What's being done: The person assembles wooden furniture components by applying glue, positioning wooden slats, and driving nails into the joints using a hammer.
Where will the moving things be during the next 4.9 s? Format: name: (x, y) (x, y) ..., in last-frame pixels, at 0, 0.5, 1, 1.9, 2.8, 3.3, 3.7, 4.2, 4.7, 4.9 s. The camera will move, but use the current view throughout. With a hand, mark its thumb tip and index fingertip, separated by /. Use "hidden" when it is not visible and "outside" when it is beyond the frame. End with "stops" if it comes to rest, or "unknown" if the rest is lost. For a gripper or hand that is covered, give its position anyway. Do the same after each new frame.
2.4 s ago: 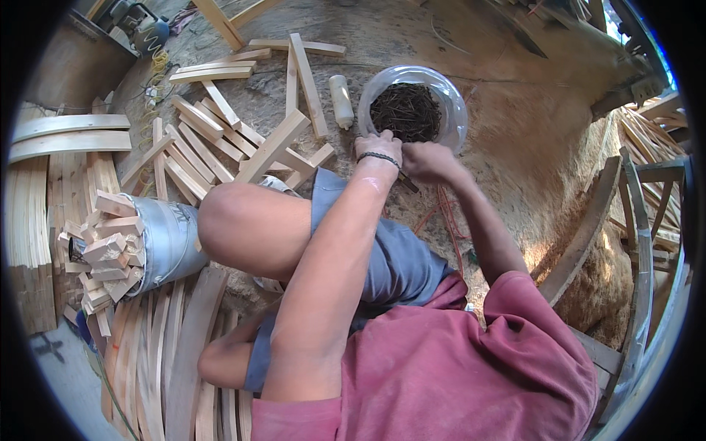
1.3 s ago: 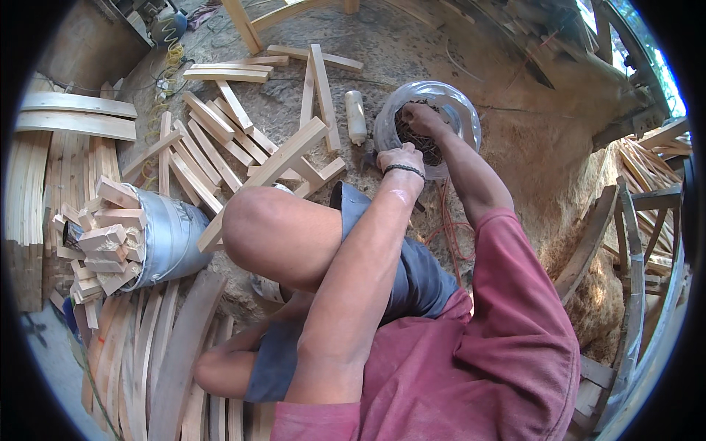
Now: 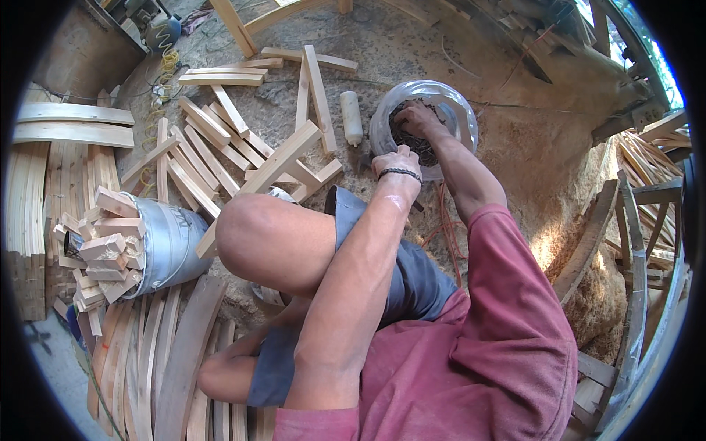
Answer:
claw hammer with black and yellow handle: (413, 202) (413, 202) (413, 202) hidden hidden hidden (495, 58) (394, 69) (263, 167) (235, 193)
steel nail: hidden hidden hidden (206, 183) (200, 249) (203, 246) hidden hidden hidden hidden
left hand: (402, 189)/(406, 161) (404, 189)/(407, 159) (432, 172)/(431, 153) (178, 200)/(180, 179) (193, 249)/(194, 246) (203, 248)/(197, 242) (222, 253)/(203, 235) (222, 251)/(208, 233) stops
right hand: (409, 126)/(397, 123) (409, 101)/(407, 101) (431, 102)/(428, 96) (229, 178)/(233, 164) (229, 247)/(252, 241) (362, 215)/(374, 214) (456, 117)/(441, 130) (339, 189)/(324, 184) (229, 252)/(233, 241) (217, 245)/(221, 241)

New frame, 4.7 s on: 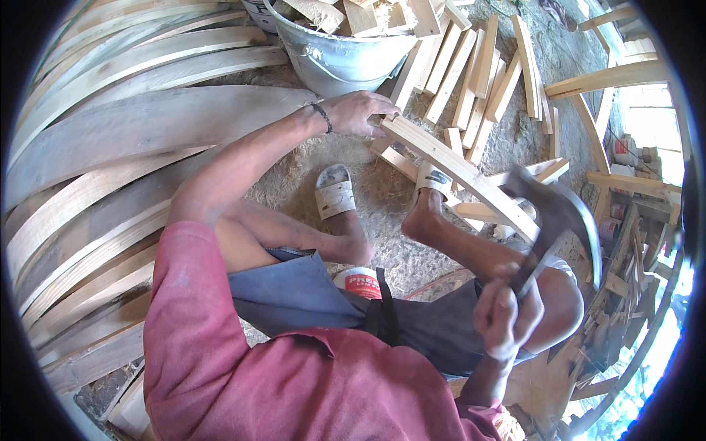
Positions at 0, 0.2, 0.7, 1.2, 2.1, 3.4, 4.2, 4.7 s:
claw hammer with black and yellow handle: (541, 248) (492, 183) (446, 154) (452, 162) (473, 157) (468, 160) stops
left hand: (384, 136)/(402, 112) (383, 137)/(400, 112) (385, 136)/(402, 110) (380, 135)/(395, 107) (383, 133)/(396, 107) (381, 132)/(387, 103) (381, 135)/(399, 111) (382, 134)/(401, 113)
right hand: (508, 288)/(501, 265) (483, 228)/(476, 218) (449, 187)/(448, 181) (453, 194)/(451, 187) (473, 186)/(487, 176) (469, 186)/(480, 174) stops

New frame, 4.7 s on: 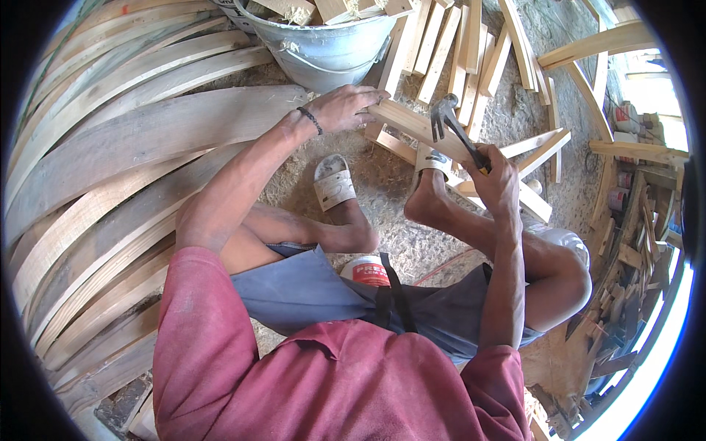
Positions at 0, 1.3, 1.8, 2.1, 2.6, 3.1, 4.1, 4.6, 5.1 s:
claw hammer with black and yellow handle: (461, 135) (462, 131) (452, 135) (456, 132) (417, 128) (418, 127) (511, 118) (457, 115) (428, 133)
left hand: (372, 119)/(389, 96) (374, 122)/(388, 97) (364, 121)/(376, 99) (364, 120)/(378, 97) (363, 119)/(375, 92) (374, 121)/(375, 101) (371, 117)/(390, 95) (372, 121)/(389, 97) (375, 126)/(381, 86)
right hand: (465, 163)/(476, 150) (469, 160)/(479, 148) (464, 163)/(470, 149) (448, 173)/(456, 160) (423, 164)/(423, 146) (428, 157)/(430, 141) (463, 151)/(463, 131) (445, 159)/(447, 149) (434, 164)/(435, 158)

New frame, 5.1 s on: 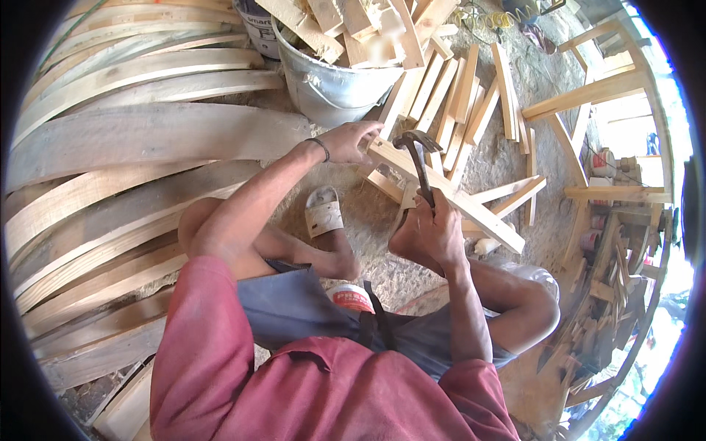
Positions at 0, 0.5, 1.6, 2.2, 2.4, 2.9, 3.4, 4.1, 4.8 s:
claw hammer with black and yellow handle: (421, 174) (416, 165) (401, 156) (468, 126) (520, 158) (506, 154) (474, 143) (425, 165) (585, 269)
left hand: (372, 164)/(382, 128) (395, 174)/(360, 168) (400, 152)/(366, 138) (402, 158)/(362, 142) (402, 158)/(362, 142) (400, 160)/(354, 143) (403, 157)/(356, 141) (401, 158)/(381, 140) (368, 152)/(369, 142)
right hand: (423, 201)/(424, 197) (422, 196)/(423, 188) (420, 183)/(417, 174) (453, 168)/(447, 154) (456, 186)/(451, 166) (444, 181)/(445, 183) (421, 180)/(429, 175) (427, 184)/(432, 192) (577, 269)/(565, 258)

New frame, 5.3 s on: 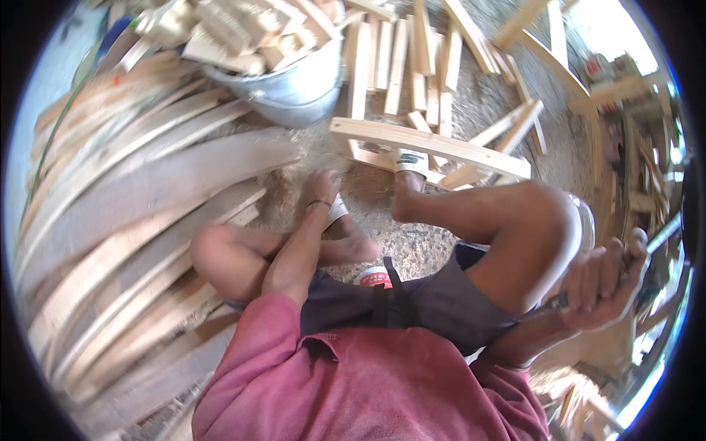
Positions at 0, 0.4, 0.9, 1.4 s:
claw hammer with black and yellow handle: (629, 259) (517, 267) (454, 261) (498, 252)
steel nail: hidden hidden (380, 149) (483, 152)
left hand: (335, 179)/(332, 171) (331, 181)/(331, 178) (367, 164)/(368, 159) (476, 160)/(478, 154)
right hand: (643, 254)/(634, 241) (505, 284)/(501, 284) (455, 270)/(461, 267) (490, 155)/(483, 147)

